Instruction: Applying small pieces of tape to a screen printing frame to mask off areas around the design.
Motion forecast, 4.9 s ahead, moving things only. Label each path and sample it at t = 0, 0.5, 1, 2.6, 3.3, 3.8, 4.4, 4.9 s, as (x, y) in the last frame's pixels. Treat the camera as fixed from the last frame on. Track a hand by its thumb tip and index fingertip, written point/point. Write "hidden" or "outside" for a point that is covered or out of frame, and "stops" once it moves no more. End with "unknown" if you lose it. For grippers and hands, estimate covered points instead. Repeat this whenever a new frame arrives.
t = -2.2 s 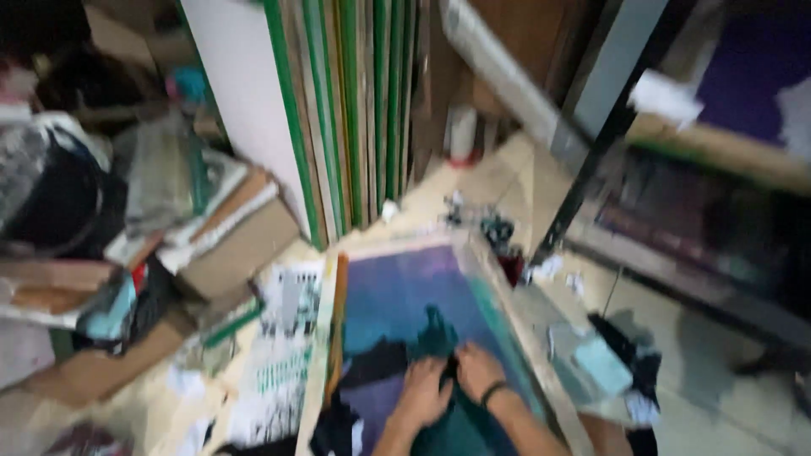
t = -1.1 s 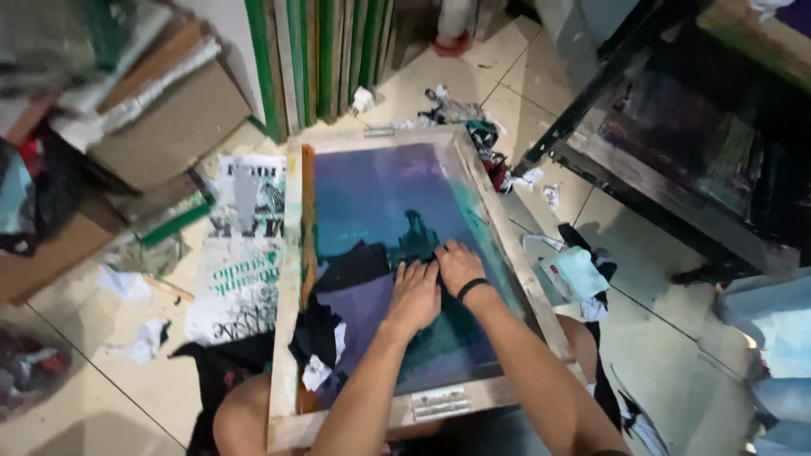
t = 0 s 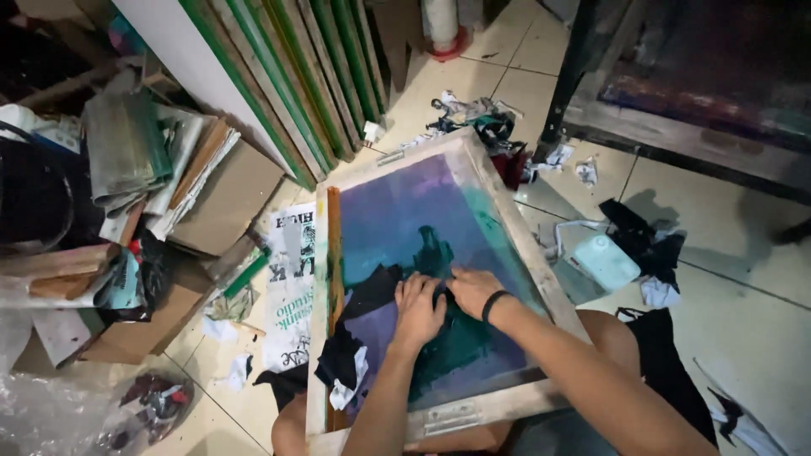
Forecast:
small black cloth wad: (444, 286) (447, 277) (459, 267) (456, 277) (458, 278) (469, 266) (459, 271) (464, 277)
left hand: (443, 295)/(440, 283) (427, 293)/(422, 280) (438, 299)/(428, 282) (425, 296)/(423, 281) (427, 297)/(426, 284) (422, 302)/(423, 275) (413, 312)/(416, 290) (411, 298)/(413, 290)
right hand: (456, 290)/(454, 290) (453, 280)/(450, 281) (462, 272)/(457, 264) (455, 276)/(448, 267) (457, 271)/(455, 271) (459, 270)/(456, 272) (457, 275)/(453, 264) (462, 281)/(463, 271)

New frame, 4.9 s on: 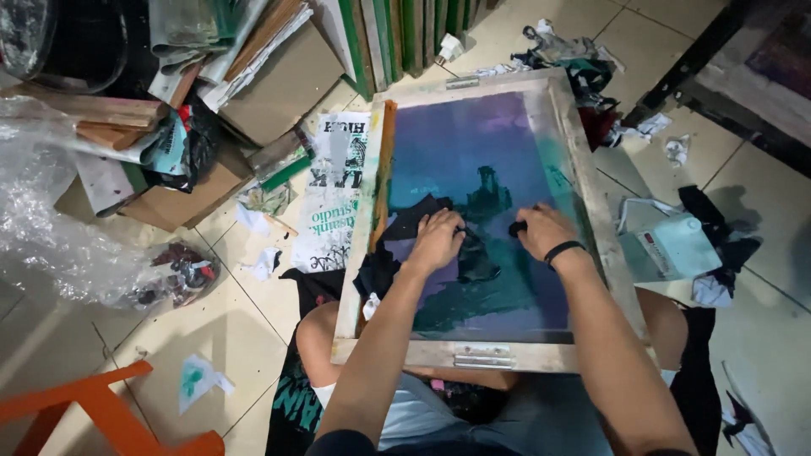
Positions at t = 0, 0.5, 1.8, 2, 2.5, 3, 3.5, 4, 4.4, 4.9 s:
small black cloth wad: (517, 228) (539, 234) (553, 240) stops
black cloth strip: (413, 217) (413, 217) (413, 217) (416, 218) (453, 213) (465, 218) (442, 231) (459, 220) (441, 217) (430, 245)
left hand: (461, 235)/(464, 227) (452, 239)/(454, 234) (360, 254)/(364, 248) (371, 247)/(375, 233) (441, 228)/(441, 224) (450, 218)/(450, 219) (413, 219)/(425, 222) (436, 208)/(448, 217) (415, 192)/(444, 185) (396, 205)/(397, 223)
right hand: (519, 231)/(520, 221) (528, 237)/(537, 220) (387, 291)/(380, 282) (403, 237)/(405, 242) (456, 209)/(461, 214) (479, 207)/(468, 192) (449, 207)/(443, 207) (479, 192)/(479, 199) (469, 214)/(471, 198) (480, 206)/(470, 203)

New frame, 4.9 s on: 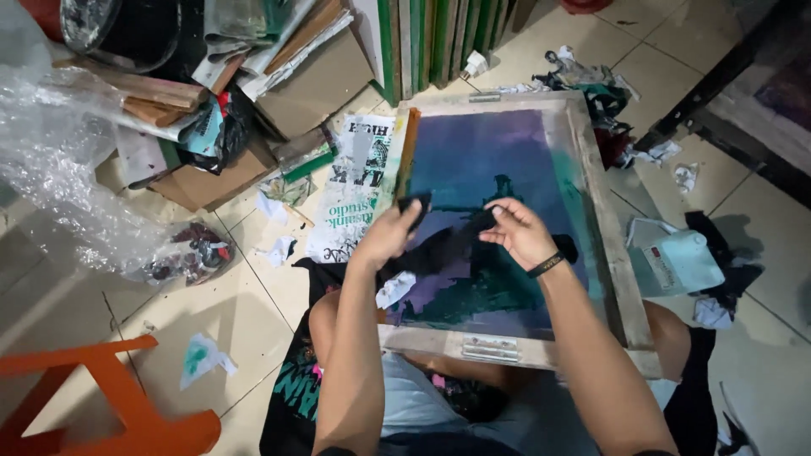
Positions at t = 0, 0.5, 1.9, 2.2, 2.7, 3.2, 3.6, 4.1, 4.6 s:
black cloth strip: (444, 243) (490, 215) (482, 221) (495, 231) (499, 220) (480, 229) (489, 216) (489, 217) (426, 250)
left hand: (420, 196)/(418, 216) (484, 234)/(481, 230) (477, 221)/(477, 199) (476, 222)/(481, 220) (491, 239)/(491, 235) (474, 219)/(484, 212) (483, 209)/(483, 205) (485, 207)/(487, 203) (487, 208)/(491, 210)
right hand: (496, 208)/(487, 205) (512, 191)/(509, 187) (500, 205)/(493, 200) (504, 202)/(498, 201) (504, 205)/(502, 203) (487, 225)/(481, 224) (496, 217)/(495, 213) (497, 204)/(491, 206) (501, 201)/(499, 205)

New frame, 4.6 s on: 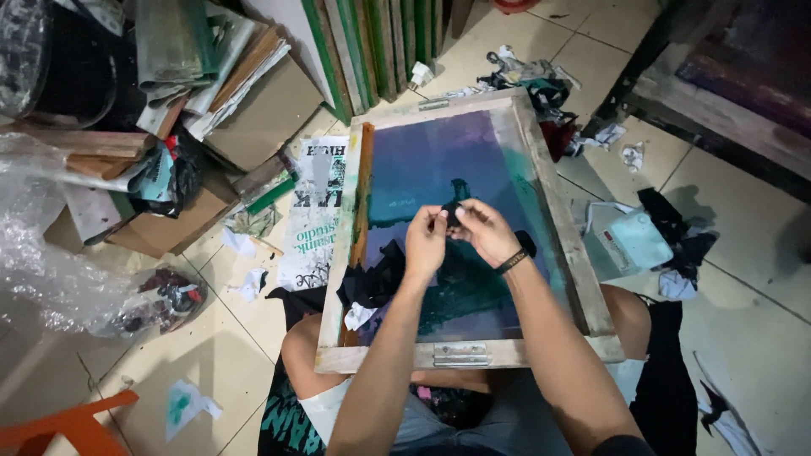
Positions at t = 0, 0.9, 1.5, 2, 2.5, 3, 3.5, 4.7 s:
black cloth strip: (390, 263) (383, 269) (380, 250) (365, 244) stops
small black cloth scrap: (452, 213) (474, 202) (472, 232) (453, 243) (458, 249) (458, 234) (463, 244) (463, 251)
left hand: (444, 214)/(448, 215) (386, 269)/(384, 258) (414, 262)/(422, 249) (429, 257)/(431, 243) (432, 258)/(431, 245) (436, 268)/(439, 247) (439, 267)/(445, 248) (437, 264)/(428, 244)
right hand: (459, 205)/(459, 209) (467, 198)/(466, 199) (460, 228)/(465, 226) (450, 249)/(446, 242) (448, 251)/(449, 246) (454, 238)/(451, 227) (458, 247)/(465, 241) (461, 261)/(462, 250)

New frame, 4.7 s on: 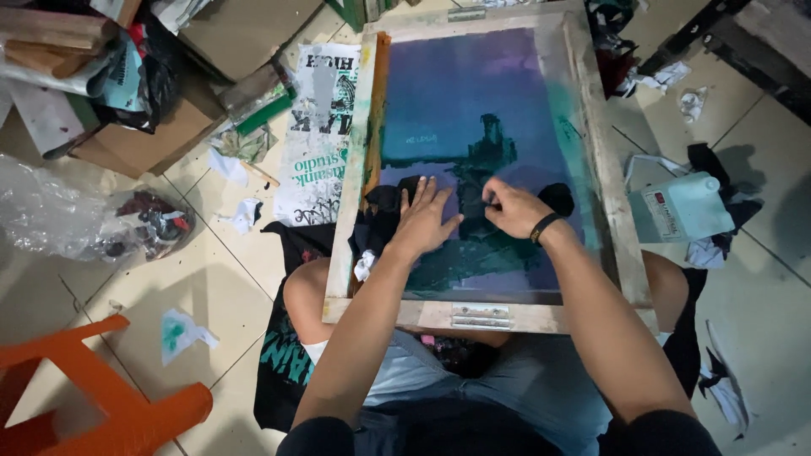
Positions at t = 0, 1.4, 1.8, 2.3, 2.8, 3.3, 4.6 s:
small black cloth scrap: (490, 203) (492, 188) hidden hidden hidden (558, 172) (558, 172)
piece of clear tape: (473, 213) (478, 217) (454, 210) (448, 211) (449, 213) (451, 217) (457, 211)
left hand: (461, 215)/(451, 190) (493, 225)/(473, 188) (454, 207)/(444, 178) (440, 203)/(435, 197) (436, 196)/(435, 196) (434, 196)/(433, 193) (453, 201)/(455, 188)
right hand: (486, 212)/(487, 200) (486, 192)/(483, 184) (510, 156)/(504, 156) (538, 142)/(526, 159) (503, 170)/(499, 174) (470, 215)/(456, 208) (462, 204)/(461, 197)

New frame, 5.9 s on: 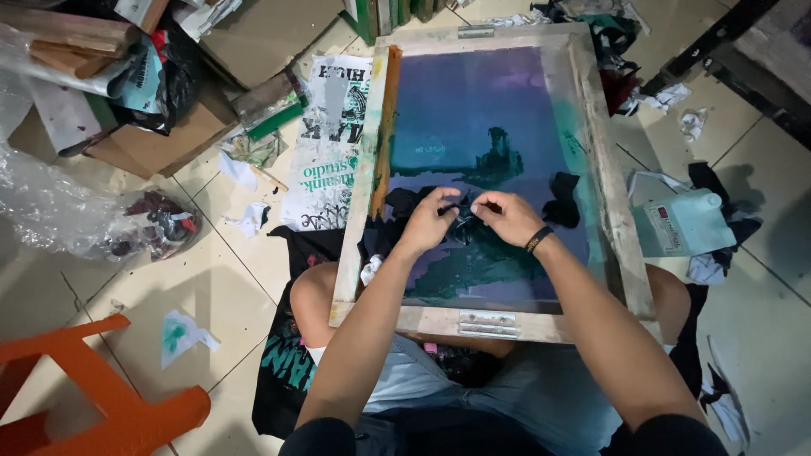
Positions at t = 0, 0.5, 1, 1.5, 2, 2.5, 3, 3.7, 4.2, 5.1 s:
piece of clear tape: (465, 220) (464, 220) (466, 217) (466, 217) (465, 217) (466, 217) (466, 217) (497, 202) (468, 225) (472, 229)
left hand: (457, 209)/(460, 191) (454, 208)/(461, 193) (456, 208)/(463, 193) (461, 207)/(464, 203) (457, 205)/(463, 209) (456, 204)/(462, 210) (456, 203)/(462, 208) (424, 180)/(473, 178) (459, 224)/(458, 205) (450, 216)/(453, 212)
right hand: (473, 208)/(472, 208) (474, 208)/(472, 211) (474, 207)/(470, 205) (473, 212)/(470, 208) (475, 210)/(472, 211) (476, 210)/(470, 211) (478, 209)/(472, 210) (495, 184)/(495, 194) (478, 233)/(478, 223) (478, 221)/(470, 216)

